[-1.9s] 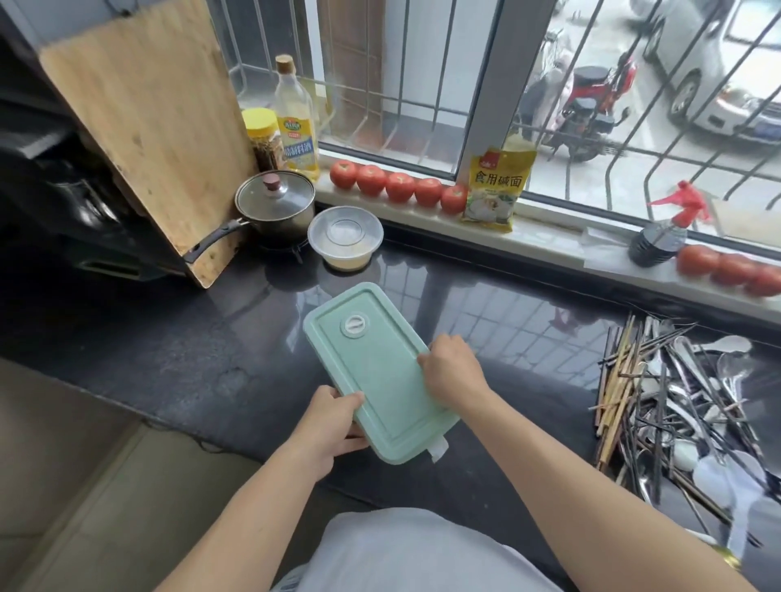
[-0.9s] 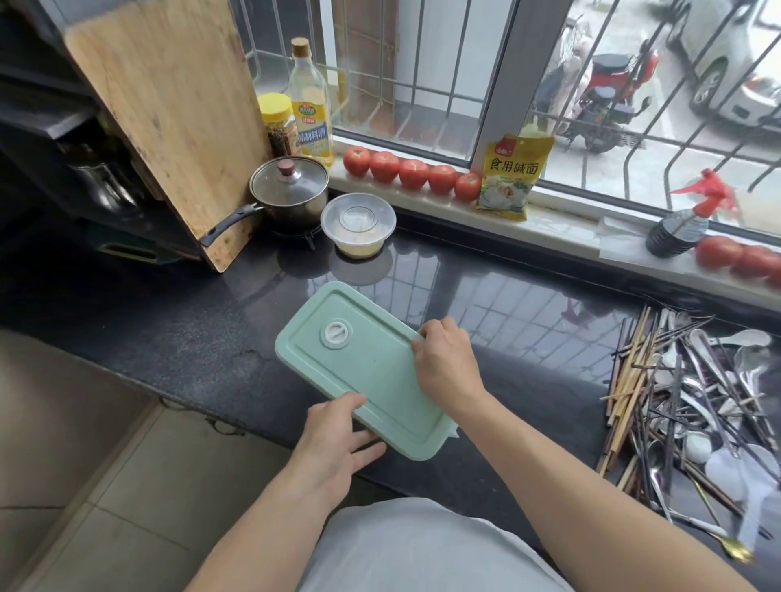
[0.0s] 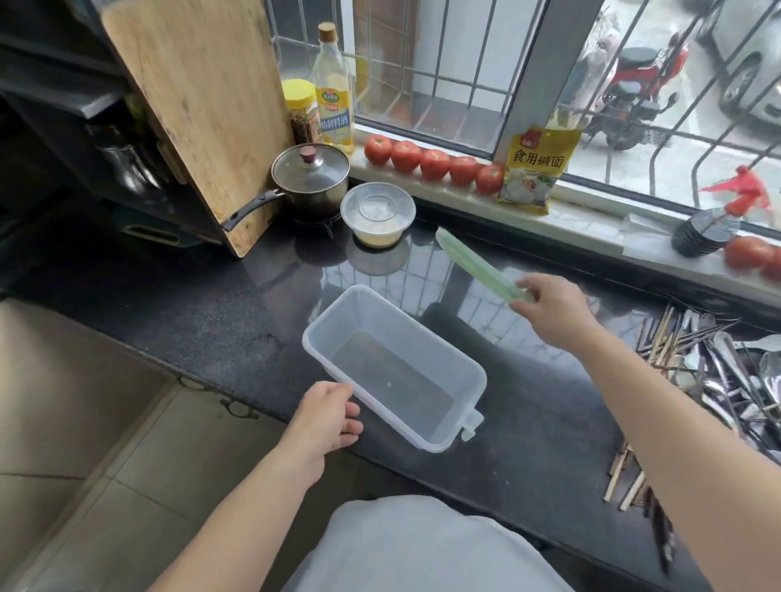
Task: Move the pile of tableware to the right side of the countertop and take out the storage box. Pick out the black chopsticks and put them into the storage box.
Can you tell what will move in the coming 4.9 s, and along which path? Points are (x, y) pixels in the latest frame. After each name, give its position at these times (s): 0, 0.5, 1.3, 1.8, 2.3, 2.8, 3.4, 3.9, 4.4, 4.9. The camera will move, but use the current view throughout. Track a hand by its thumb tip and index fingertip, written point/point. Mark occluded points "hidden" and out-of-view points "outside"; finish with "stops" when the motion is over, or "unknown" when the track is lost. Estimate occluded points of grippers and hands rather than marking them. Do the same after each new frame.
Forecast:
green plastic lid: (481, 266) (483, 351) (478, 360) stops
clear plastic storage box: (393, 369) (388, 371) (392, 365) (458, 391) stops
bunch of black chopsticks: hidden hidden hidden hidden hidden hidden hidden (672, 544) (589, 450) (593, 371)
left hand: (349, 382)/(353, 390) (362, 388)/(370, 390) (377, 392)/(388, 401) (586, 488)/(595, 492) (547, 455)/(551, 452) (550, 462)/(545, 447) (546, 478)/(547, 468) (550, 485)/(550, 476) (599, 450)/(609, 459) (599, 381)/(611, 378)
right hand: (512, 300)/(511, 288) (531, 393)/(531, 370) (578, 379)/(565, 353) outside (733, 526)/(715, 511) (699, 548)/(701, 556) (667, 558)/(668, 538) (660, 560)/(639, 554) (597, 496)/(581, 505) (680, 477)/(694, 480)

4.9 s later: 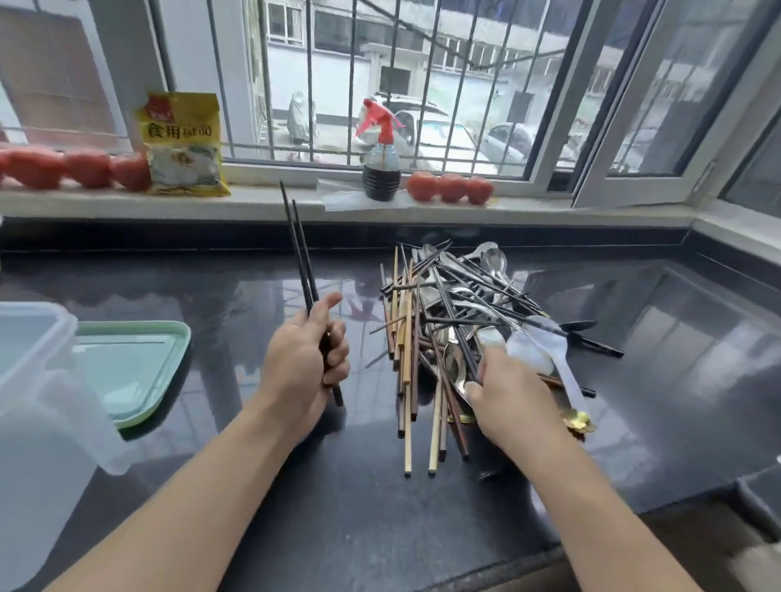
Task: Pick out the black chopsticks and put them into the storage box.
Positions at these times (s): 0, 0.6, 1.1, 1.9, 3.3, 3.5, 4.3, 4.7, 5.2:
bunch of black chopsticks: (311, 297) (324, 321) (307, 309) (307, 331) (253, 294) (262, 292) (270, 291) (287, 317) (262, 298)
left hand: (322, 305)/(340, 297) (337, 315)/(363, 319) (323, 310)/(354, 301) (327, 327)/(341, 326) (274, 306)/(281, 309) (279, 306)/(288, 309) (288, 299)/(300, 309) (302, 306)/(327, 305) (287, 305)/(298, 300)
right hand: (472, 378)/(484, 372) (521, 398)/(493, 392) (346, 333)/(330, 300) (474, 324)/(457, 318) (394, 264)/(375, 271) (389, 278)/(385, 285) (381, 220)/(378, 216) (334, 342)/(326, 348) (372, 339)/(340, 328)

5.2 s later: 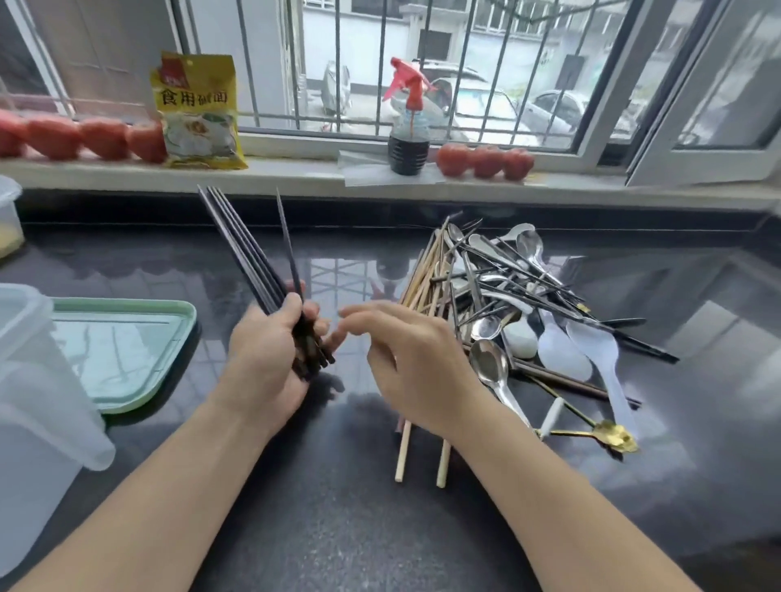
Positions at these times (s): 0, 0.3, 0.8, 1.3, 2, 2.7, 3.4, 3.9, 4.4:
bunch of black chopsticks: (269, 283) (284, 249) (309, 262) (309, 257) (369, 270) (325, 264) (321, 265) (304, 258) (307, 261)
large steel spoon: (500, 385) (500, 385) (473, 358) (426, 354) (478, 382) (470, 373) (461, 363) stops
left hand: (296, 291)/(307, 286) (324, 292)/(315, 313) (337, 297)/(314, 337) (331, 296)/(325, 323) (365, 327)/(364, 337) (339, 314)/(350, 321) (336, 313)/(345, 320) (318, 288)/(326, 307) (321, 290)/(329, 306)
right hand: (385, 335)/(348, 321) (552, 295)/(530, 292) (452, 402)/(461, 356) (517, 271)/(491, 269) (464, 331)/(433, 350) (471, 314)/(470, 298) (468, 308)/(458, 298) (456, 305)/(445, 298) (470, 329)/(453, 326)

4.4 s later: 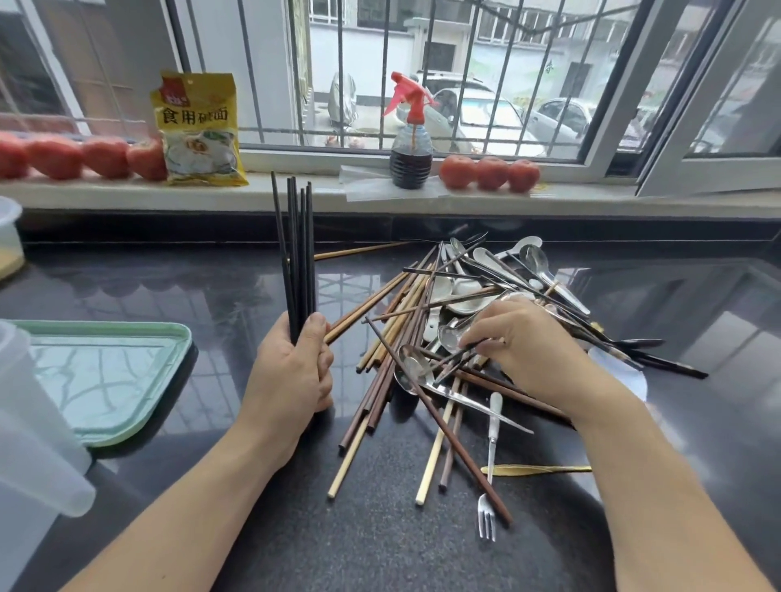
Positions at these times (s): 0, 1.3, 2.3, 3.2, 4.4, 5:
bunch of black chopsticks: (301, 283) (365, 322) (304, 273) (293, 293) (302, 270) (295, 266)
left hand: (316, 314)/(324, 330) (381, 346)/(386, 372) (346, 332)/(352, 325) (330, 316)/(325, 328) (322, 317)/(310, 336) (327, 319)/(322, 338)
right hand: (474, 351)/(456, 348) (409, 276)/(403, 279) (306, 323)/(299, 282) (393, 329)/(385, 344) (545, 318)/(538, 304) (515, 224)/(507, 221)

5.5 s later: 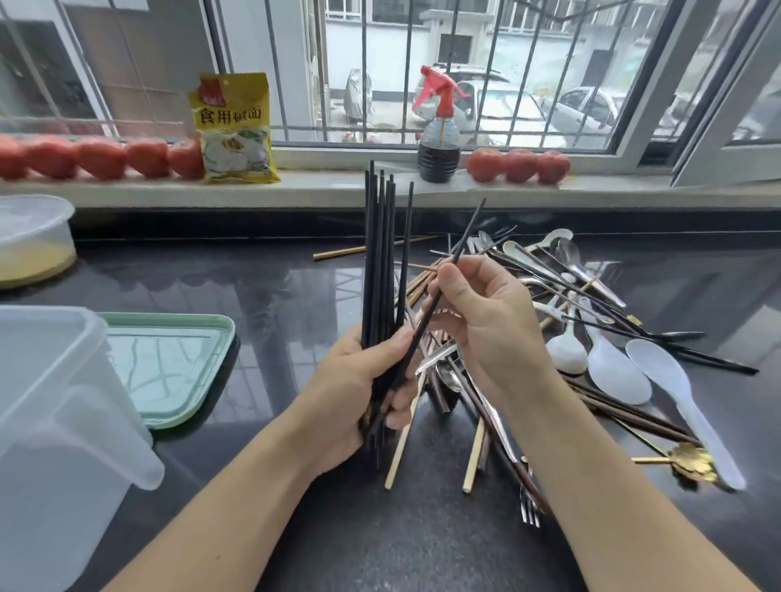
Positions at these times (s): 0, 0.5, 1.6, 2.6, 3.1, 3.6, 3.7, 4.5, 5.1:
bunch of black chopsticks: (381, 305) (324, 264) (331, 308) (213, 183) (294, 262) (309, 318) (306, 317) (474, 246) (519, 309)
left hand: (417, 333)/(411, 348) (364, 305)/(358, 316) (365, 297)/(386, 311) (280, 229)/(280, 259) (319, 306)/(306, 331) (344, 316)/(368, 317) (339, 312)/(361, 311) (533, 288)/(538, 322) (570, 333)/(564, 333)
right hand: (441, 268)/(437, 273) (515, 264)/(505, 258) (395, 343)/(366, 335) (460, 208)/(458, 204) (462, 222)/(450, 200) (368, 338)/(340, 311) (370, 327)/(350, 301) (546, 312)/(487, 313) (737, 359)/(716, 358)

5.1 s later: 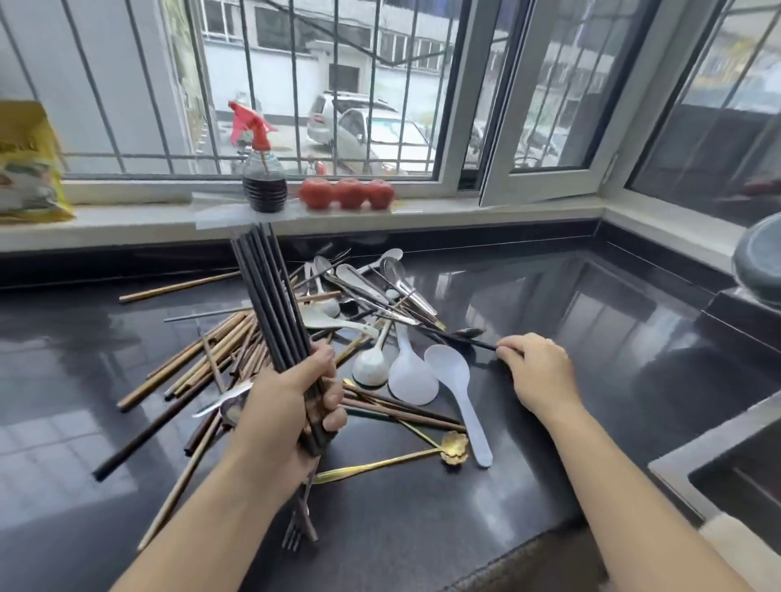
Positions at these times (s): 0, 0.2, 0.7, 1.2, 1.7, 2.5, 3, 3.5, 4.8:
bunch of black chopsticks: (284, 336) (261, 326) (182, 326) (196, 324) (228, 336) (212, 336) (174, 331) (205, 317) (93, 356)
white plastic rice paddle: (459, 391) (459, 391) (476, 437) (482, 370) stops
left hand: (337, 351)/(329, 352) (317, 334)/(320, 334) (246, 315)/(245, 318) (262, 326)/(258, 318) (274, 330)/(281, 327) (264, 324)/(262, 305) (234, 316)/(222, 314) (259, 327)/(257, 316) (164, 322)/(151, 337)
right hand: (506, 349)/(495, 350) (475, 330)/(462, 335) (422, 344)/(414, 328) (444, 310)/(444, 318) (472, 298)/(476, 311) (290, 355)/(283, 360) (386, 295)/(382, 300) (421, 225)/(416, 238) (350, 322)/(361, 338)

